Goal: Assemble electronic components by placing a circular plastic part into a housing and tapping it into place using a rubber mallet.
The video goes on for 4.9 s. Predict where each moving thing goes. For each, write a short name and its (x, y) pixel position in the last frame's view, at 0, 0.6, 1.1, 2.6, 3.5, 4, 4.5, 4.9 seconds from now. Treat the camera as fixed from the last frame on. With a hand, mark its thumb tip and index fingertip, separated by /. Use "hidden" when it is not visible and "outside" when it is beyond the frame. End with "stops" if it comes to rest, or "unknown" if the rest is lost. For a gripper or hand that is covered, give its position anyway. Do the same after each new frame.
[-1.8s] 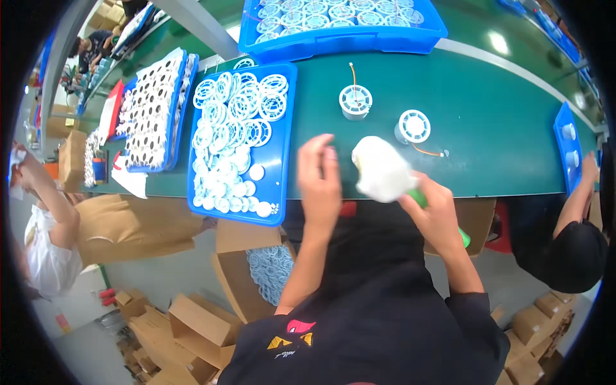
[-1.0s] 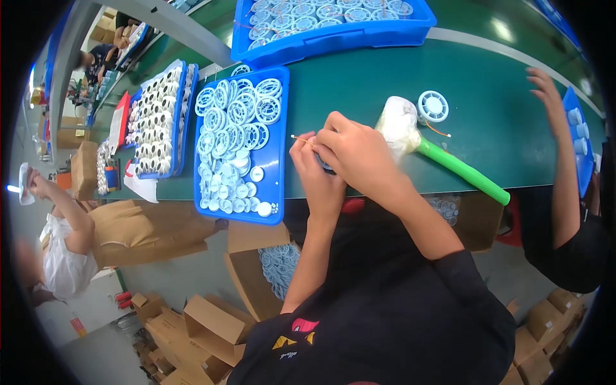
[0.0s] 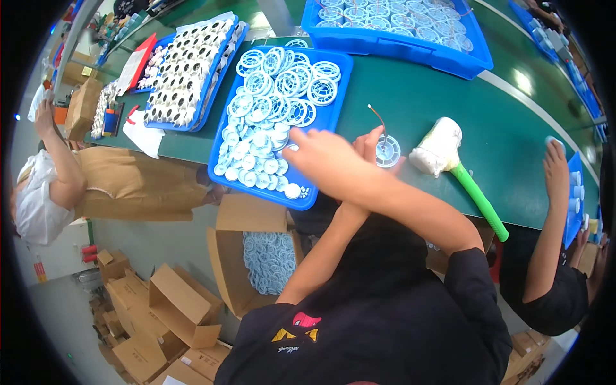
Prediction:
small white plastic disc: hidden hidden (280, 129) (382, 148) (393, 147) (390, 148) (395, 142) (394, 145)
light blue spoked plastic ring: hidden hidden hidden hidden (390, 75) (394, 126) (394, 143) (394, 145)
right hand: (307, 163)/(296, 156) (297, 162)/(290, 151) (300, 157)/(294, 147) (383, 168)/(381, 149) (379, 88)/(389, 78) (387, 138)/(397, 108) (385, 155)/(399, 128) (386, 156)/(397, 128)

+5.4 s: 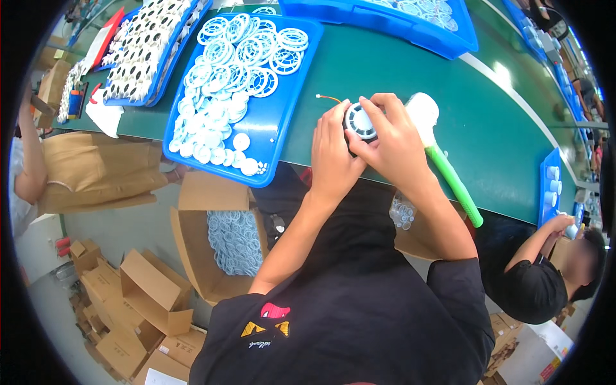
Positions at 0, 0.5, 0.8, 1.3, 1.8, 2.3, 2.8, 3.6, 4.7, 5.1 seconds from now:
mallet with wrapped white head and green handle: (434, 153) (432, 152) (431, 139) (434, 151) (437, 150) (451, 143) (460, 105) (464, 218) (492, 135) (474, 139)
light blue cylindrical housing with wire: (361, 123) (363, 122) (365, 121) (369, 120) (372, 119) (377, 119) (375, 120) (491, 115) (512, 129) (512, 129)
small white plastic disc: (362, 121) (365, 121) (368, 119) (372, 117) (374, 117) (377, 117) (374, 118) (485, 112) hidden hidden
light blue spoked plastic ring: (362, 121) (365, 121) (369, 119) (372, 117) (374, 117) (376, 117) (373, 118) (481, 111) (503, 123) hidden
left hand: (369, 135)/(350, 105) (375, 138)/(351, 104) (375, 140)/(355, 102) (374, 140)/(353, 94) (378, 136)/(355, 92) (383, 134)/(353, 89) (377, 136)/(347, 90) (483, 125)/(479, 103) (403, 17)/(402, 4) (402, 18)/(400, 8)
right hand: (354, 133)/(365, 102) (418, 156)/(434, 125) (433, 135)/(428, 133) (444, 138)/(429, 133) (456, 133)/(433, 132) (463, 126)/(438, 126) (452, 79)/(430, 85) (436, 212)/(458, 191) (474, 127)/(493, 112) (457, 131)/(482, 115)

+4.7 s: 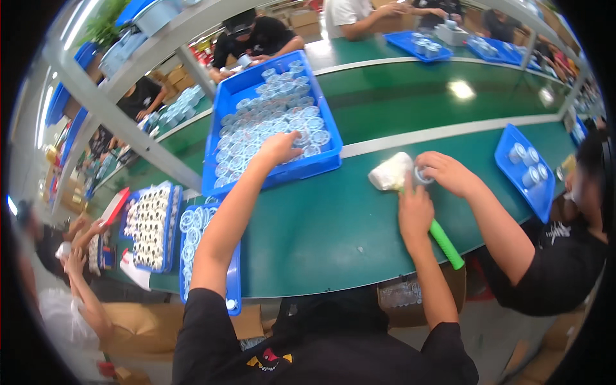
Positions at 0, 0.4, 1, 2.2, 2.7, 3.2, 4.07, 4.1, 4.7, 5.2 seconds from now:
mallet with wrapped white head and green handle: (412, 197) (390, 215) (379, 224) stops
light blue cylindrical housing with wire: hidden hidden hidden (278, 252) (282, 248) (288, 276) (290, 268) (288, 268) (283, 257) (282, 260)
light blue cylindrical housing with wire: hidden hidden hidden (292, 265) (292, 253) (283, 252) stops
small white plastic disc: (230, 305) (230, 305) (230, 305) (230, 305) (230, 305) (230, 305) (230, 305) (230, 305) (262, 260) (279, 262)
left hand: (300, 153)/(297, 140) (301, 153)/(299, 143) (293, 138)/(294, 136) (289, 258)/(278, 238) (296, 258)/(276, 243) (287, 292)/(286, 270) (301, 276)/(275, 262) (299, 274)/(274, 260) (293, 267)/(271, 253) (292, 267)/(269, 255)
right hand: (401, 198)/(408, 173) (383, 215)/(391, 190) (366, 225)/(378, 200) (366, 225)/(370, 214) (306, 264)/(305, 260) (300, 290)/(290, 262) (251, 299)/(239, 290) (247, 302)/(238, 295) (266, 272)/(262, 260) (241, 241)/(238, 235)

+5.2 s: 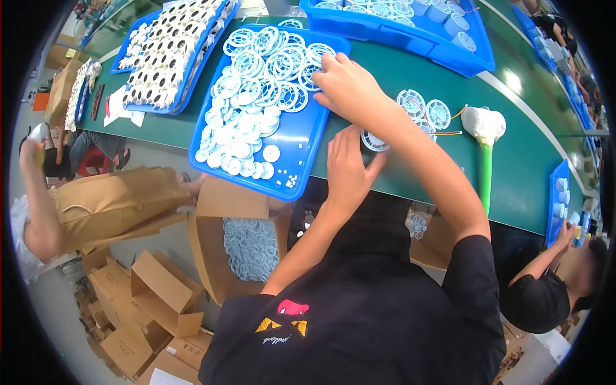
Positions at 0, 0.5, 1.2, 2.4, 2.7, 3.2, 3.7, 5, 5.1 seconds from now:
mallet with wrapped white head and green handle: (486, 154) (486, 154) (486, 154) (486, 154) (486, 154) (486, 154) (486, 154) (463, 193) (453, 184)
light blue cylindrical housing with wire: (375, 139) (375, 141) (377, 140) (391, 164) (385, 167) (386, 165) (389, 165) (383, 165) (378, 165)
small white plastic disc: (375, 140) (376, 141) (372, 139) (385, 169) (384, 169) (386, 165) (387, 164) (386, 164) (381, 164)
light blue spoked plastic ring: hidden (314, 74) (341, 77) (426, 177) (396, 163) (392, 163) (392, 164) (384, 165) (379, 165)
light blue spoked plastic ring: hidden hidden (338, 80) (361, 101) stops
left hand: (382, 152)/(362, 125) (382, 152)/(364, 126) (379, 155)/(360, 123) (386, 182)/(370, 151) (382, 180)/(371, 151) (385, 181)/(369, 150) (387, 182)/(370, 145) (390, 182)/(375, 138) (387, 181)/(370, 136)
right hand: (322, 91)/(320, 82) (318, 85)/(316, 76) (328, 84)/(336, 75) (400, 198)/(423, 166) (375, 188)/(388, 154) (373, 179)/(390, 148) (460, 170)/(479, 155) (441, 200)/(442, 201) (438, 197)/(440, 193)

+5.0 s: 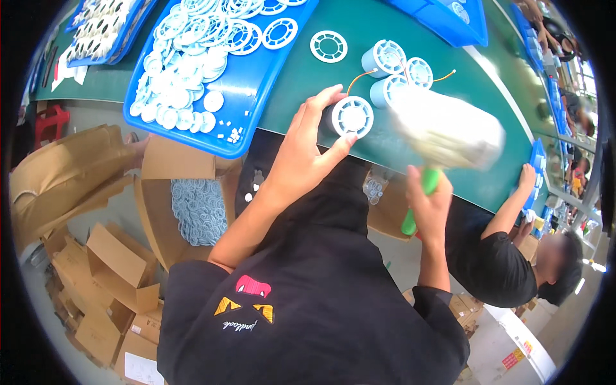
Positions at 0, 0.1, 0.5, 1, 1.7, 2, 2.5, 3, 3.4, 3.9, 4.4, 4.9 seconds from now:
mallet with wrapped white head and green handle: (435, 165) (424, 153) (445, 149) (427, 119) (453, 84) (451, 90) (453, 178) (411, 168) (429, 152) (434, 150) stops
light blue cylindrical housing with wire: (350, 118) (344, 119) (350, 112) (325, 99) (323, 99) (344, 118) (419, 127) (470, 137) (470, 137) (470, 137) hidden hidden
light blue cylindrical housing with wire: (389, 92) (389, 92) (389, 92) (389, 92) (389, 92) (389, 92) (389, 92) (371, 98) (330, 105) (323, 111) (326, 113) (340, 110)
small white plastic disc: (353, 117) (346, 117) (351, 111) (326, 97) (323, 96) (344, 117) (426, 126) (477, 137) (477, 137) hidden hidden hidden
light blue spoked plastic ring: (353, 117) (346, 117) (351, 111) (326, 97) (323, 96) (344, 117) (426, 126) (477, 137) (477, 137) hidden hidden hidden
left hand: (353, 143)/(339, 89) (349, 141)/(333, 87) (357, 139)/(340, 81) (336, 123)/(312, 63) (339, 124)/(309, 61) (352, 144)/(346, 97) (393, 156)/(391, 127) (374, 116)/(376, 72) (339, 124)/(337, 88) (333, 142)/(329, 95) (330, 133)/(328, 85) (325, 139)/(319, 94)
right hand: (409, 169)/(410, 170) (406, 166)/(409, 161) (413, 158)/(418, 160) (409, 142)/(411, 133) (422, 116)/(423, 107) (430, 122)/(439, 123) (425, 185)/(430, 181) (397, 190)/(397, 195) (427, 163)/(438, 162) (312, 132)/(340, 87) (319, 133)/(347, 84) (270, 126)/(261, 107)

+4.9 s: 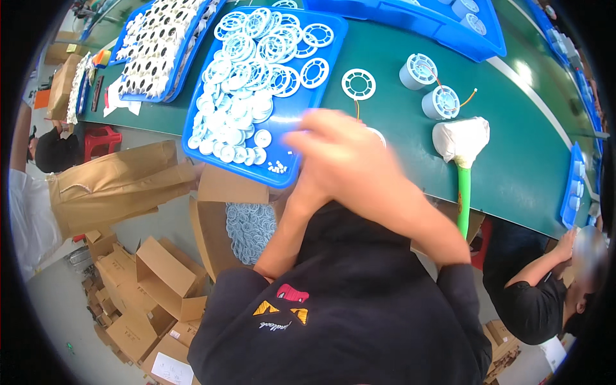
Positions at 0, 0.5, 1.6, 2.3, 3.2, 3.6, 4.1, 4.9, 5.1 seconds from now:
small white plastic disc: hidden (257, 102) (369, 140) (367, 140) (370, 139) (370, 139) (372, 140) stops
light blue spoked plastic ring: (358, 84) (358, 84) (359, 84) (358, 95) (369, 138) (370, 139) (372, 140) stops
left hand: (365, 167)/(355, 127) (378, 164)/(359, 122) (375, 157)/(357, 123) (374, 160)/(357, 124) (376, 155)/(353, 126) (382, 155)/(354, 122) (383, 159)/(359, 121) (382, 168)/(365, 116) (380, 163)/(354, 109)
right hand: (312, 160)/(302, 144) (274, 138)/(269, 129) (360, 101)/(361, 87) (356, 110)/(359, 80) (363, 157)/(371, 120) (363, 160)/(370, 121) (458, 179)/(473, 166) (446, 172)/(446, 165) (440, 179)/(439, 170)

